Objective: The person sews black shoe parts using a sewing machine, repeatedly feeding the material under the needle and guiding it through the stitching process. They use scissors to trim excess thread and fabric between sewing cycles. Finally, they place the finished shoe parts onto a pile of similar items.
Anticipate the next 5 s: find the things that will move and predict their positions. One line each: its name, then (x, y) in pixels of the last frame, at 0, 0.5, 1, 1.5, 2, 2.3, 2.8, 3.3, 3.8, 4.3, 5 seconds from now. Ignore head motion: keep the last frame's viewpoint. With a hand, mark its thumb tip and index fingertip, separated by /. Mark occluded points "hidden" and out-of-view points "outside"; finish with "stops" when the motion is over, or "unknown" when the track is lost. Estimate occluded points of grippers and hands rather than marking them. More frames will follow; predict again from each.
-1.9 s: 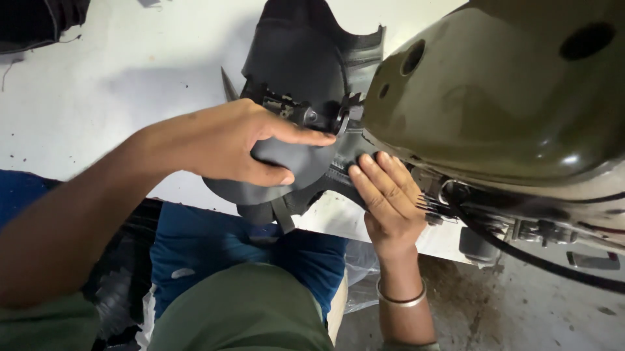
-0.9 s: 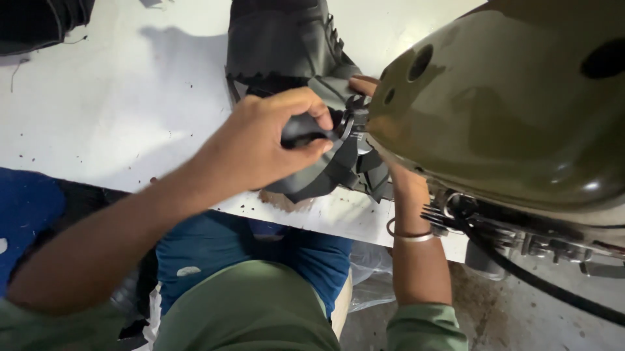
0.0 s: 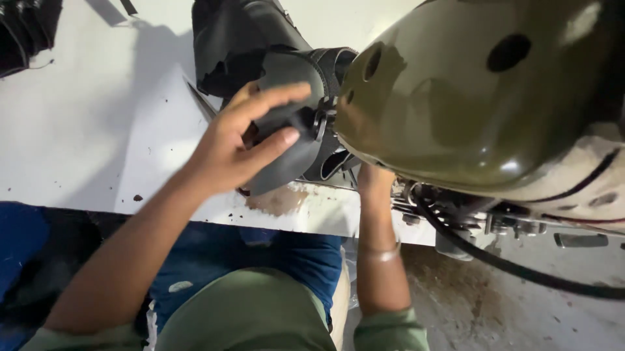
metal scissors: (202, 100) (202, 100) (202, 100) (202, 100) (221, 153) (252, 189) (229, 164) (236, 161) (237, 150) (256, 127) (256, 127)
black shoe upper: (239, 39) (239, 39) (239, 39) (239, 39) (207, 47) (175, 39) (98, 106) hidden hidden hidden hidden
black shoe upper: (295, 112) (287, 118) (284, 91) (291, 66) (300, 48) stops
black shoe upper: hidden hidden hidden hidden hidden hidden hidden hidden outside (208, 180) (258, 185)
left hand: (298, 138)/(301, 92) (294, 134)/(300, 78) (290, 111)/(267, 55) (317, 112)/(271, 28) (187, 13)/outside (188, 79)/(151, 23) (128, 151)/(83, 127) (87, 27)/(34, 9) (48, 8)/outside (242, 249)/(232, 221) (308, 258)/(297, 230)
right hand: (345, 134)/(362, 108) (316, 178)/(328, 183) (341, 140)/(352, 113) (388, 125)/(396, 101) (270, 180)/(276, 159) (275, 213)/(286, 208) (254, 192)/(259, 196) (246, 195)/(252, 194) (249, 195)/(261, 179) (284, 216)/(282, 204) (340, 227)/(334, 223)

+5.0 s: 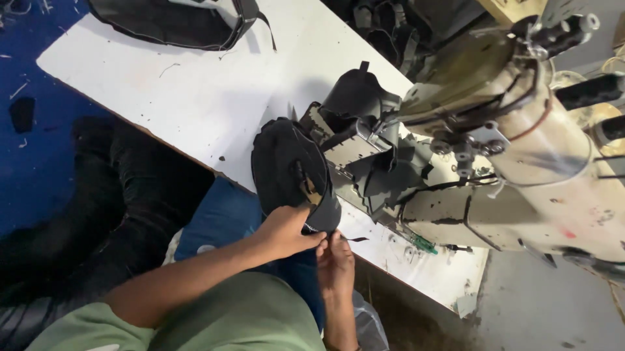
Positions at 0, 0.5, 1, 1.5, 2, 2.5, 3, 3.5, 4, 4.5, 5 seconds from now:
black shoe upper: (293, 177) (281, 161) (281, 159) (284, 167) (291, 166) (290, 148) (282, 141) (285, 153) (289, 150) stops
dark grey notched heel piece: hidden hidden hidden hidden hidden (383, 185) (392, 181) (341, 234) (293, 226) (283, 216) (299, 213)
left hand: (322, 234)/(317, 212) (297, 206)/(298, 191) (298, 211)/(304, 181) (298, 210)/(302, 192) (307, 212)/(308, 195) (299, 202)/(295, 182) (290, 190)/(288, 168) (296, 199)/(292, 181) (291, 209)/(290, 192) (283, 220)/(279, 198) (286, 208)/(294, 197)
right hand: (337, 234)/(333, 231) (347, 221)/(351, 220) (307, 214)/(314, 204) (322, 215)/(321, 211) (328, 216)/(326, 215) (388, 184)/(404, 164) (413, 189)/(417, 182) (355, 238)/(358, 233) (318, 231)/(328, 218) (311, 217)/(336, 224) (317, 211)/(341, 219)

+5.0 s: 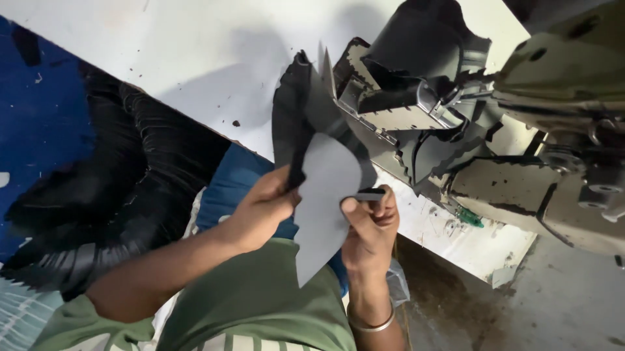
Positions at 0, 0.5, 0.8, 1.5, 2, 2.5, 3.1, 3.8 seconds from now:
black shoe upper: (308, 117) (300, 121) (306, 123) (305, 141) (299, 146) (298, 184) (412, 176) (409, 140)
dark grey notched heel piece: (324, 205) (326, 189) (322, 185) (306, 189) (310, 180) (268, 204) (388, 176) (387, 128)
left hand: (307, 200)/(317, 185) (334, 204)/(331, 192) (327, 206)/(326, 191) (310, 200)/(297, 157) (310, 211)/(317, 176) (276, 234)/(283, 165) (388, 204)/(431, 150) (395, 147)/(436, 112)
right hand: (347, 204)/(376, 214) (351, 202)/(380, 216) (340, 206)/(356, 178) (316, 213)/(334, 174) (315, 221)/(333, 181) (333, 177)/(342, 174) (451, 199)/(448, 182) (444, 169)/(447, 142)

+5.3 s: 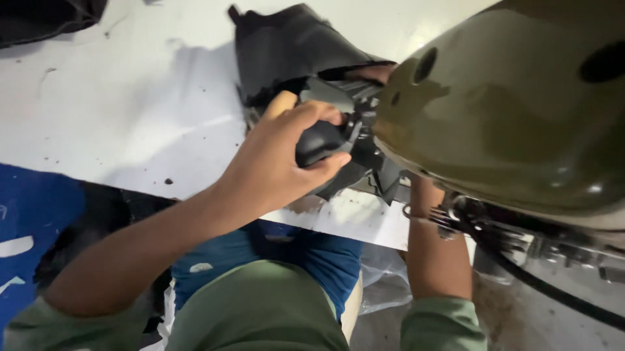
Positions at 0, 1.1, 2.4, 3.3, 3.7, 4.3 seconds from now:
metal scissors: (256, 145) (256, 145) hidden (288, 188) (298, 220) (284, 175)
black shoe upper: (293, 51) (293, 51) (293, 51) (149, 75) (63, 175) hidden
black shoe upper: (332, 137) (316, 153) (322, 76) (287, 86) stops
dark grey notched heel piece: (320, 141) (299, 155) (313, 77) (275, 97) stops
left hand: (342, 160)/(335, 118) (322, 164)/(339, 103) (333, 93)/(297, 37) (198, 132)/(170, 113) (118, 239)/(48, 224) outside
right hand: (368, 103)/(371, 66) (335, 204)/(353, 207) (413, 141)/(445, 118) (290, 228)/(299, 225) (292, 213)/(293, 208) (282, 208)/(298, 205)

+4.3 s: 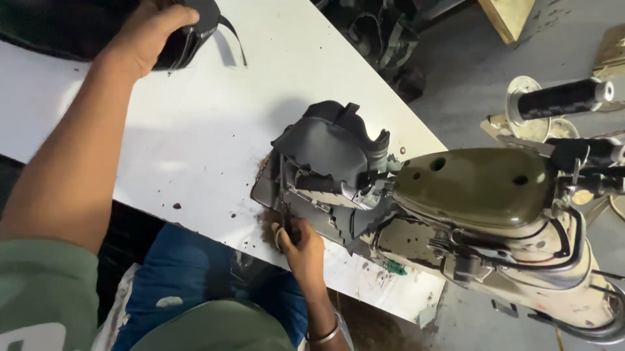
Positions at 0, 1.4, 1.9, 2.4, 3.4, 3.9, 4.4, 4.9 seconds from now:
metal scissors: (284, 200) (299, 183) stops
black shoe upper: (186, 29) (263, 203) (261, 208) (263, 208) (265, 198) stops
dark grey notched heel piece: hidden hidden hidden hidden (359, 209) (412, 220) (383, 200) (412, 218)
left hand: (189, 10)/(181, 5) (279, 261)/(278, 243) (279, 265)/(282, 239) (282, 267)/(287, 244) (275, 257)/(275, 234) (280, 246)/(277, 228) (275, 249)/(273, 231) (279, 244)/(275, 225)
right hand: (274, 228)/(286, 228) (319, 267)/(327, 263) (299, 257)/(315, 247) (305, 256)/(303, 253) (386, 183)/(401, 184) (426, 251)/(422, 248) (392, 214)/(402, 216) (411, 230)/(412, 226)

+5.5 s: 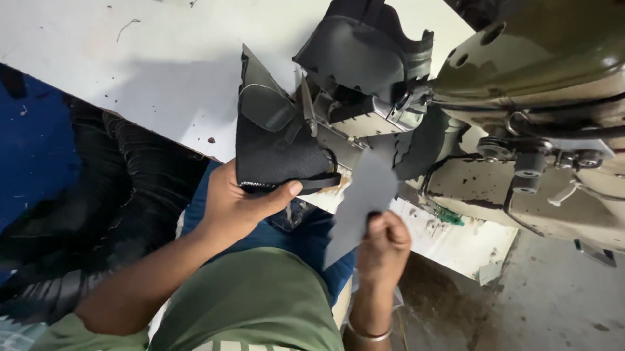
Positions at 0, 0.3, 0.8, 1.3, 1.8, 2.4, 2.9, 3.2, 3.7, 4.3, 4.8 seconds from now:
black shoe upper: (275, 137) (281, 124) (280, 128) (281, 130) (282, 137) (278, 127) (283, 142) (285, 147) (277, 147) (331, 245) (376, 168)
dark grey notched heel piece: (361, 205) (282, 207) (282, 206) (284, 213) (305, 206) (303, 181) (289, 190) (284, 193) (286, 184) (299, 249) (360, 162)
left hand: (294, 186)/(289, 169) (282, 200)/(283, 186) (287, 214)/(282, 187) (283, 209)/(283, 188) (298, 213)/(308, 185) (307, 201)/(305, 188) (289, 207)/(293, 192) (284, 200)/(268, 158) (286, 216)/(289, 179) (298, 281)/(337, 221) (362, 181)/(402, 135)
right hand: (378, 222)/(382, 213) (318, 219)/(337, 215) (310, 216)/(341, 226) (311, 213)/(341, 223) (331, 200)/(355, 216) (323, 202)/(346, 189) (308, 207)/(323, 159) (300, 213)/(319, 170) (309, 223)/(322, 183) (370, 250)/(372, 245) (417, 177)/(414, 167)

